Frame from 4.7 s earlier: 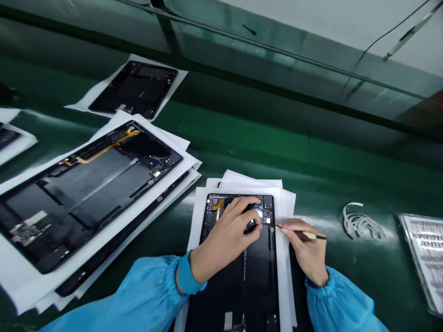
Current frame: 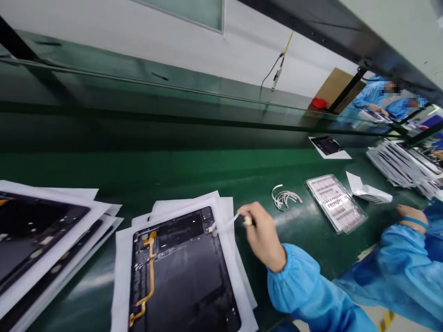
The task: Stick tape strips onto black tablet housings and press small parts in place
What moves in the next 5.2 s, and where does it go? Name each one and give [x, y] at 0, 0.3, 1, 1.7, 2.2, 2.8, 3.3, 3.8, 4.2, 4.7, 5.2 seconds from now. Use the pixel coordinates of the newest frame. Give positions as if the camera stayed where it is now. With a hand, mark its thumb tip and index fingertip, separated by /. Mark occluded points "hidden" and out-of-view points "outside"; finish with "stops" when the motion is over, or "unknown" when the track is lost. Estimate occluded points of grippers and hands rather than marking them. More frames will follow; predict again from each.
black tweezers with yellow band: [246, 219] [290, 204] [209, 286] [220, 275] [221, 275] [219, 275] [220, 275] [220, 275] outside [207, 260] [204, 260]
white tape backing strip: [228, 222] [283, 198] hidden hidden hidden hidden hidden hidden hidden hidden hidden
right hand: [254, 222]/[242, 218] [298, 210]/[288, 197] [214, 279]/[200, 275] [221, 268]/[201, 266] [222, 269]/[203, 266] [219, 268]/[200, 266] [220, 269]/[201, 267] [220, 267]/[202, 265] [211, 322]/[197, 307] [215, 251]/[189, 246] [218, 251]/[191, 247]

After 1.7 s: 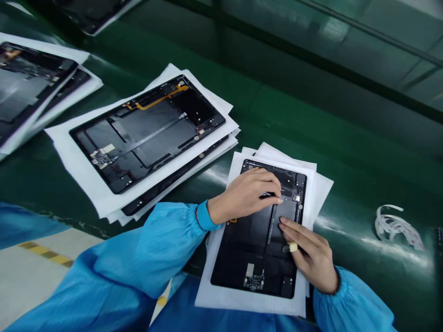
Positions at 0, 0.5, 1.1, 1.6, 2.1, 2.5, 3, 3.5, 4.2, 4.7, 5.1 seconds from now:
black tweezers with yellow band: [291, 247] [291, 247] [291, 247] [291, 247] [291, 247] [274, 302] [286, 226] [282, 223] [314, 224] [322, 221] [326, 221]
black tablet housing with orange cable: [260, 229] [260, 229] [260, 229] [260, 229] [260, 229] [260, 229] [260, 229] [260, 229] [264, 229] [281, 144] [294, 84]
white foam sheet: [258, 234] [258, 234] [258, 234] [258, 234] [258, 234] [258, 234] [258, 234] [258, 234] [263, 237] [281, 149] [294, 89]
left hand: [282, 200]/[278, 200] [282, 200]/[278, 199] [281, 199]/[278, 199] [282, 199]/[278, 199] [281, 200]/[277, 199] [280, 202]/[280, 193] [261, 213]/[268, 210] outside/[266, 275] [229, 218]/[224, 223] unknown
right hand: [290, 239]/[278, 226] [290, 241]/[279, 227] [290, 239]/[278, 226] [289, 240]/[278, 227] [290, 239]/[278, 226] [275, 278]/[266, 254] [295, 224]/[275, 202] [295, 225]/[277, 204] [302, 223]/[308, 233] [317, 216]/[314, 227] [323, 218]/[316, 225]

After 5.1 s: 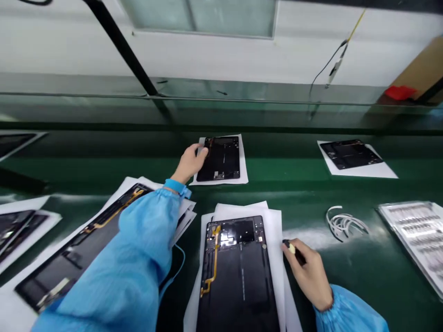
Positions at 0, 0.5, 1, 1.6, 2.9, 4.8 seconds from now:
black tweezers with yellow band: [291, 247] [288, 242] [287, 244] [282, 241] [289, 240] hidden
black tablet housing with orange cable: [220, 159] [137, 182] stops
white foam sheet: [221, 161] [138, 187] stops
left hand: [211, 150]/[210, 147] [254, 236]/[257, 230] [250, 243]/[252, 247] stops
right hand: [286, 246]/[286, 255] [276, 240]/[275, 241] [274, 243]/[272, 245] [267, 241]/[265, 242] [275, 241]/[273, 242] unknown

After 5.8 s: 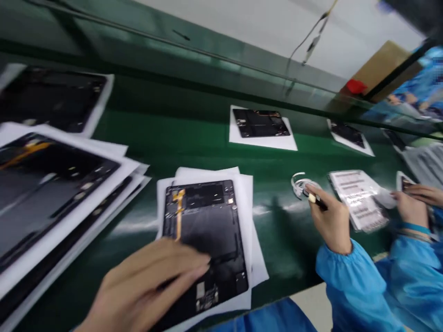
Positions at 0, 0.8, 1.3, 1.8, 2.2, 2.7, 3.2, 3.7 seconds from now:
black tweezers with yellow band: [313, 198] [222, 211] [219, 209] [217, 210] [217, 211] stops
white tape backing strip: [305, 184] [311, 208] stops
right hand: [307, 202]/[301, 189] [204, 221]/[208, 218] [207, 215]/[209, 218] [208, 215]/[207, 216] [209, 214]/[208, 216] [212, 214]/[207, 216] [220, 212]/[207, 216] [216, 211]/[206, 216]

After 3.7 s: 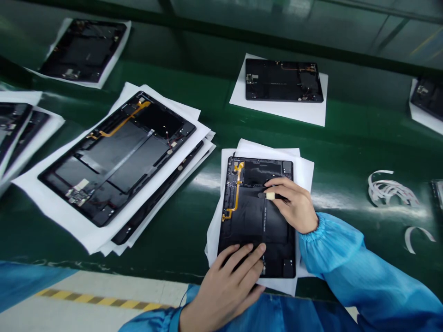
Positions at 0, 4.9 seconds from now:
black tweezers with yellow band: [271, 196] [337, 206]
right hand: [273, 194]/[262, 196] [330, 204]/[316, 203]

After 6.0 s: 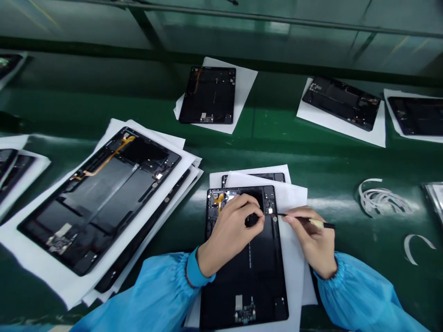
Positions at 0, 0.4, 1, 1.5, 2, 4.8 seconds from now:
black tweezers with yellow band: [307, 220] [297, 220] [298, 223] [300, 222] [304, 225] [417, 255]
left hand: [259, 215]/[263, 219] [260, 215]/[263, 218] [260, 216]/[262, 220] [260, 215]/[262, 219] [260, 214]/[262, 219] outside
right hand: [287, 217]/[287, 218] [279, 217]/[278, 219] [280, 220]/[278, 222] [280, 220]/[279, 221] [286, 219]/[283, 223] [401, 247]/[402, 224]

